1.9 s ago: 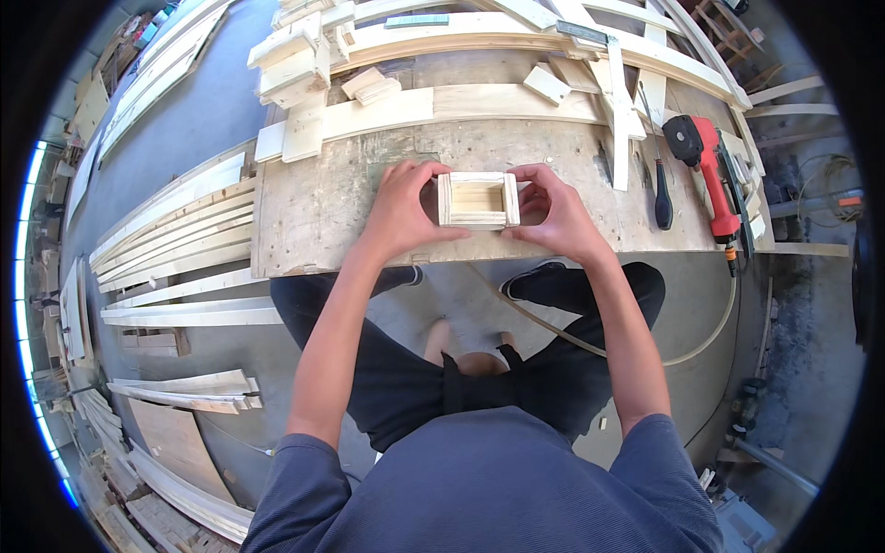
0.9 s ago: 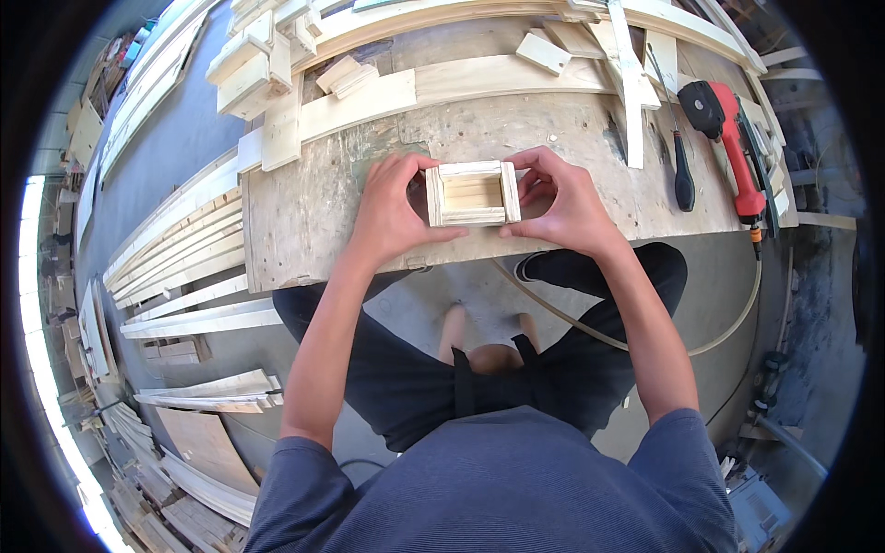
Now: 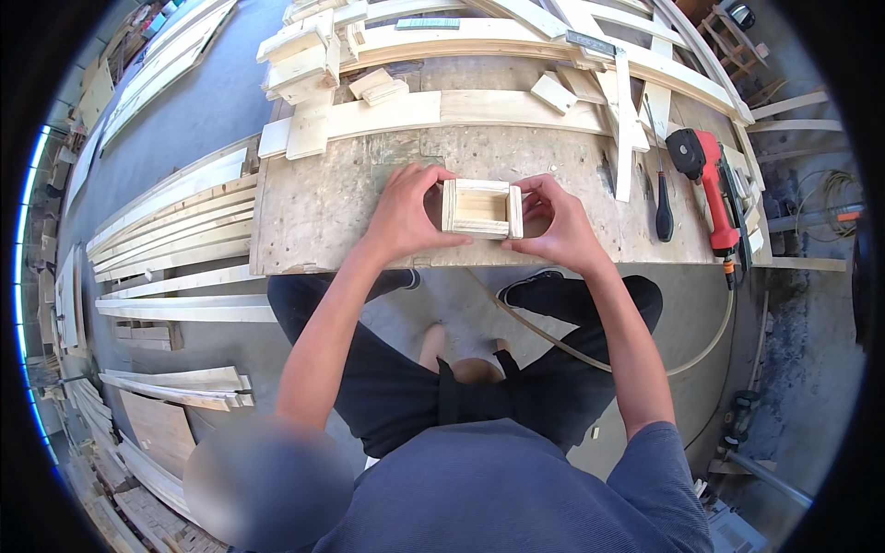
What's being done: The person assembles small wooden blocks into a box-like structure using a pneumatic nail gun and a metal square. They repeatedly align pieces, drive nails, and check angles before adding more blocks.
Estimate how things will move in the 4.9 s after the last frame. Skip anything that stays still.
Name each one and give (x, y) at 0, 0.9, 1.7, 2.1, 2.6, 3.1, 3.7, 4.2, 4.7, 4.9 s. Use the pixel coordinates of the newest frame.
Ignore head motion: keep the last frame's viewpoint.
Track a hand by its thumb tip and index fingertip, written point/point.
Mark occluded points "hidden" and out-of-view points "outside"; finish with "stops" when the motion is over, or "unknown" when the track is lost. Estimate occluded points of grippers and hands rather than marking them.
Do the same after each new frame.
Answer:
partly built wooden box: (478, 209) (482, 220) (478, 209) (476, 205) (458, 190) (469, 165) (452, 184) (447, 197) stops
small wooden block: (516, 212) (518, 218) (515, 211) (514, 209) (488, 218) (492, 227) (589, 184) stops
left hand: (464, 238)/(450, 181) (463, 250)/(453, 194) (463, 241)/(453, 184) (463, 240)/(452, 177) (447, 203)/(432, 156) (482, 185)/(457, 140) (465, 168)/(449, 153) (438, 211)/(429, 163) (441, 209)/(435, 169) (441, 207)/(438, 169)
right hand: (506, 247)/(515, 191) (506, 254)/(514, 196) (502, 247)/(511, 189) (502, 244)/(507, 184) (464, 239)/(502, 192) (470, 248)/(506, 200) (488, 239)/(505, 188) (483, 207)/(472, 180) (477, 205)/(466, 176) (480, 207)/(466, 176)

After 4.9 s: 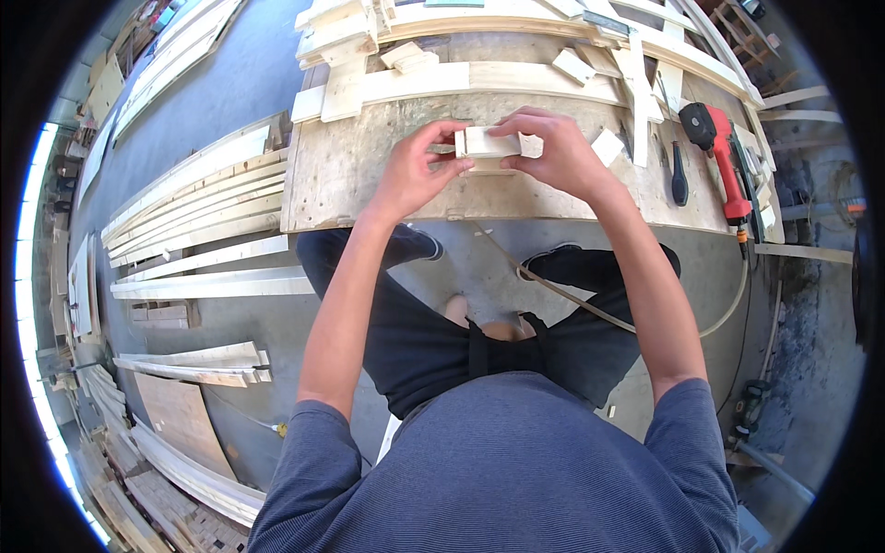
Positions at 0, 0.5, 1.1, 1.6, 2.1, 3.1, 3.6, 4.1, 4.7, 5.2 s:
small wooden block: (607, 147) (592, 156) (572, 168) (507, 133) (488, 140) (538, 118) stops
small wooden block: (492, 141) (558, 111) stops
small wooden block: (401, 55) (401, 55) (401, 55) (401, 55) (401, 55) (401, 55) (394, 64) (477, 58) (518, 126) (562, 155)
left hand: (468, 165)/(465, 131) (464, 165)/(455, 132) (468, 166)/(461, 134) (471, 166)/(463, 133) (472, 163)/(466, 133) (487, 170)/(469, 135) (489, 173)/(471, 139) (485, 174)/(469, 140) (479, 171)/(465, 136) (466, 160)/(452, 130)
right hand: (505, 164)/(492, 135) (567, 129)/(586, 103) (583, 185)/(569, 146) (514, 151)/(513, 123) (494, 157)/(494, 126) (521, 104)/(528, 80) (380, 80)/(396, 68) (488, 73)/(474, 33) (530, 137)/(534, 118) (575, 149)/(579, 139)

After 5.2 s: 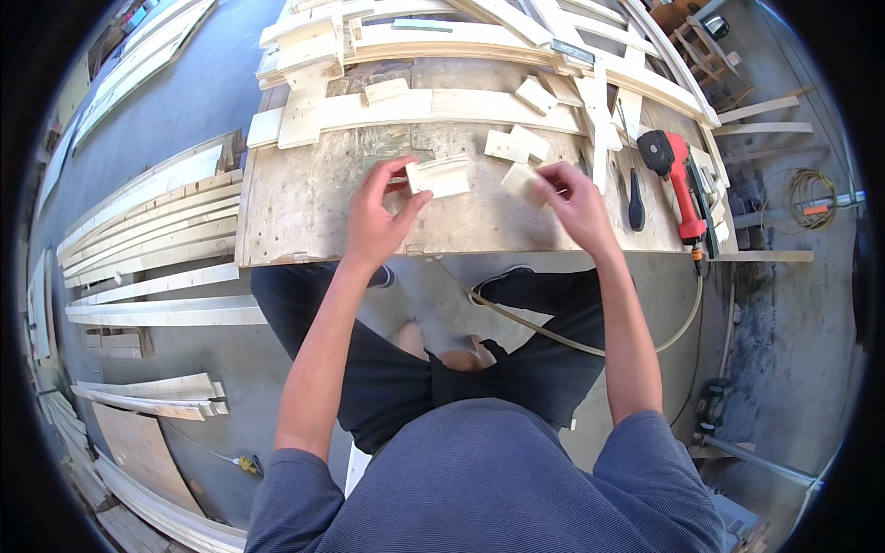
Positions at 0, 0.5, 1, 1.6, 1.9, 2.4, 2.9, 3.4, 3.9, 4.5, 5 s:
partly built wooden box: (438, 177) (420, 166) stops
small wooden block: (505, 147) (514, 145) (560, 210) (546, 222) (543, 227) (548, 218) (515, 208) (513, 210) (512, 211) (521, 166) (521, 154)
small wooden block: (531, 141) (531, 141) (531, 141) (531, 141) (531, 141) (519, 140) (551, 211) (541, 213) (541, 214) (550, 171) (549, 165)
small wooden block: (524, 184) (508, 187) (512, 195) (510, 215) (508, 225) (509, 214) (478, 206) (478, 209) (480, 210) (494, 158) (480, 156)
left hand: (430, 191)/(417, 159) (449, 194)/(416, 158) (522, 210)/(519, 187) (521, 228)/(529, 211) (523, 231)/(526, 215) (528, 224)/(521, 210) (494, 217)/(493, 199) (495, 218)/(492, 201) (491, 219)/(492, 201) (508, 168)/(495, 141) (489, 212)/(494, 177)
right hand: (539, 179)/(542, 168) (513, 161)/(521, 148) (539, 216)/(544, 205) (529, 229)/(531, 212) (529, 231)/(529, 213) (518, 147)/(529, 131) (536, 221)/(535, 206) (527, 221)/(524, 203) (526, 223)/(523, 204) (527, 184)/(541, 153) (684, 178)/(696, 173)

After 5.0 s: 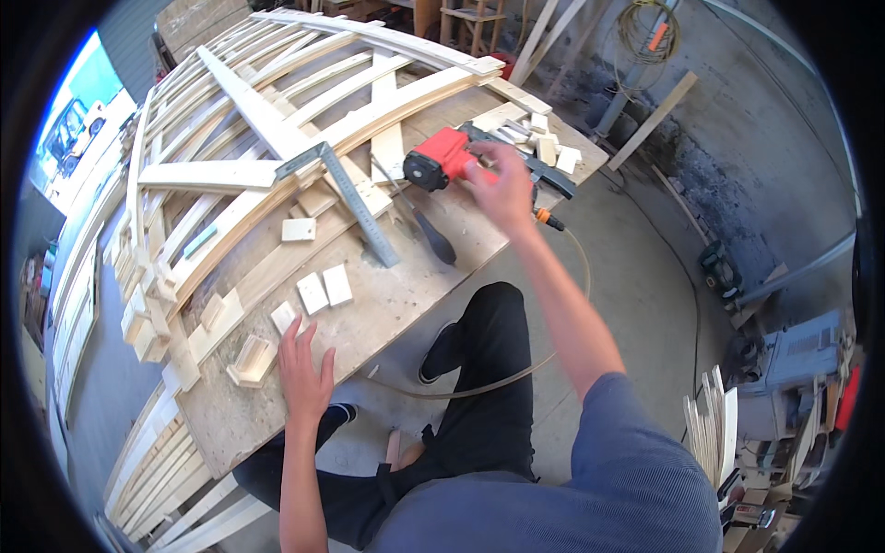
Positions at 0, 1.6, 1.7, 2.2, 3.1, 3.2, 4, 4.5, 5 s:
rectangular plywood block: hidden hidden hidden (444, 156) (293, 362) (300, 363) (257, 324) (272, 343) (270, 344)
bunch of small wooden blocks: (550, 148) (523, 129) (530, 130) (477, 159) (364, 286) (369, 279) (369, 299) stops
left hand: (329, 348)/(312, 322) (329, 356)/(307, 330) (329, 357)/(307, 330) (334, 350)/(314, 326) (310, 368)/(283, 349) (314, 368)/(290, 353) (269, 363)/(242, 345) (272, 368)/(253, 345) (270, 367)/(254, 348)
right hand: (474, 166)/(482, 148) (523, 141)/(534, 126) (525, 142)/(536, 127) (455, 176)/(459, 154) (348, 304)/(360, 292) (351, 296)/(364, 276) (266, 338)/(261, 312) (284, 353)/(273, 329) (284, 354)/(269, 331)

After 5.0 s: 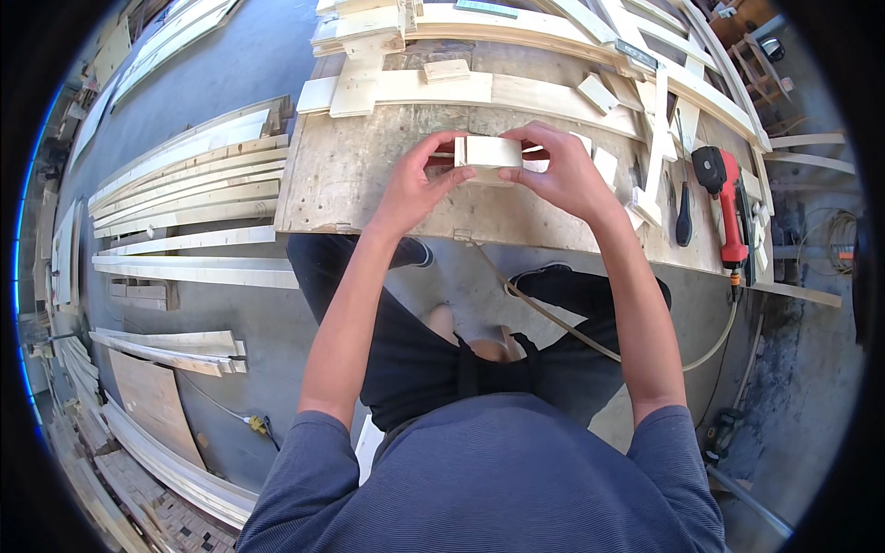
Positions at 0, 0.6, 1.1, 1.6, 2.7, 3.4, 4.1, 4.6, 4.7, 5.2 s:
rectangular plywood block: (494, 152) (495, 153) (493, 152) (486, 135) (554, 274) (547, 279) (498, 260) (514, 270) (516, 271) (486, 245)
metal try square: (660, 124) (660, 124) (657, 113) (701, 93) (591, 294) (572, 309) (576, 321) (557, 313) (561, 315) (726, 258)
left hand: (477, 172)/(468, 139) (473, 168)/(475, 144) (472, 170)/(467, 151) (469, 156)/(457, 115) (511, 292)/(519, 258) (512, 300)/(510, 274) (495, 278)/(470, 259) (512, 300)/(475, 291) (510, 298)/(473, 289) (490, 261)/(464, 255)
right hand: (503, 173)/(503, 140) (507, 174)/(511, 138) (643, 158)/(659, 163) (692, 164)/(682, 165) (663, 291)/(672, 297) (611, 314)/(627, 310) (580, 344)/(572, 350) (558, 319)/(537, 327) (560, 322)/(543, 328) (784, 273)/(773, 241)

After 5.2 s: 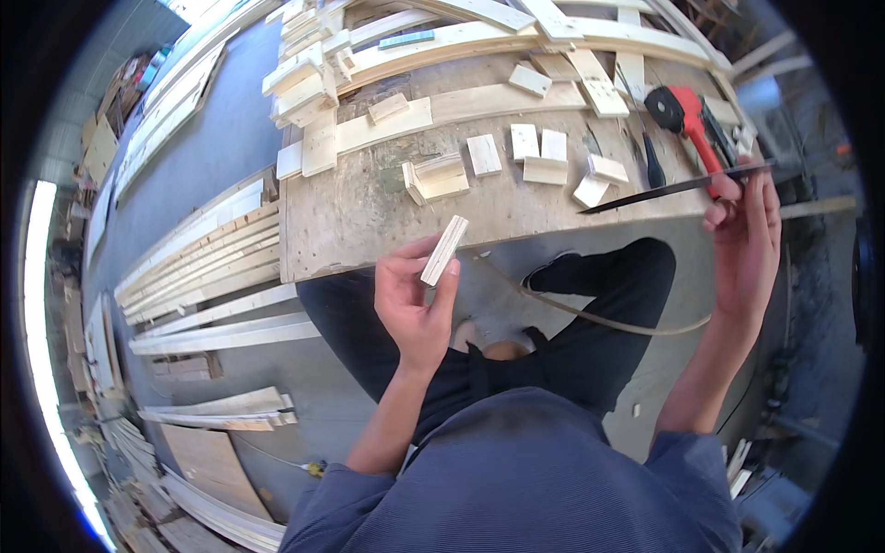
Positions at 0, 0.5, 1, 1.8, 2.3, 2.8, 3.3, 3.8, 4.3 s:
rectangular plywood block: (444, 250) (417, 240) (403, 257) (415, 271) (420, 273) (425, 274) (430, 264) (442, 253) (431, 249)
metal try square: (684, 187) (637, 170) (525, 261) (522, 277) (527, 279) (530, 279) (562, 236) (640, 71) (596, 51)
left hand: (452, 263)/(426, 264) (427, 253)/(401, 254) (418, 260)/(392, 268) (432, 266)/(401, 252) unknown
right hand: (756, 177)/(731, 149) (640, 241)/(639, 194) (608, 288)/(600, 261) (604, 295)/(597, 267) (606, 297)/(600, 269) (607, 299)/(601, 273) (625, 271)/(618, 245) (642, 89)/(646, 77) (576, 98)/(576, 79)

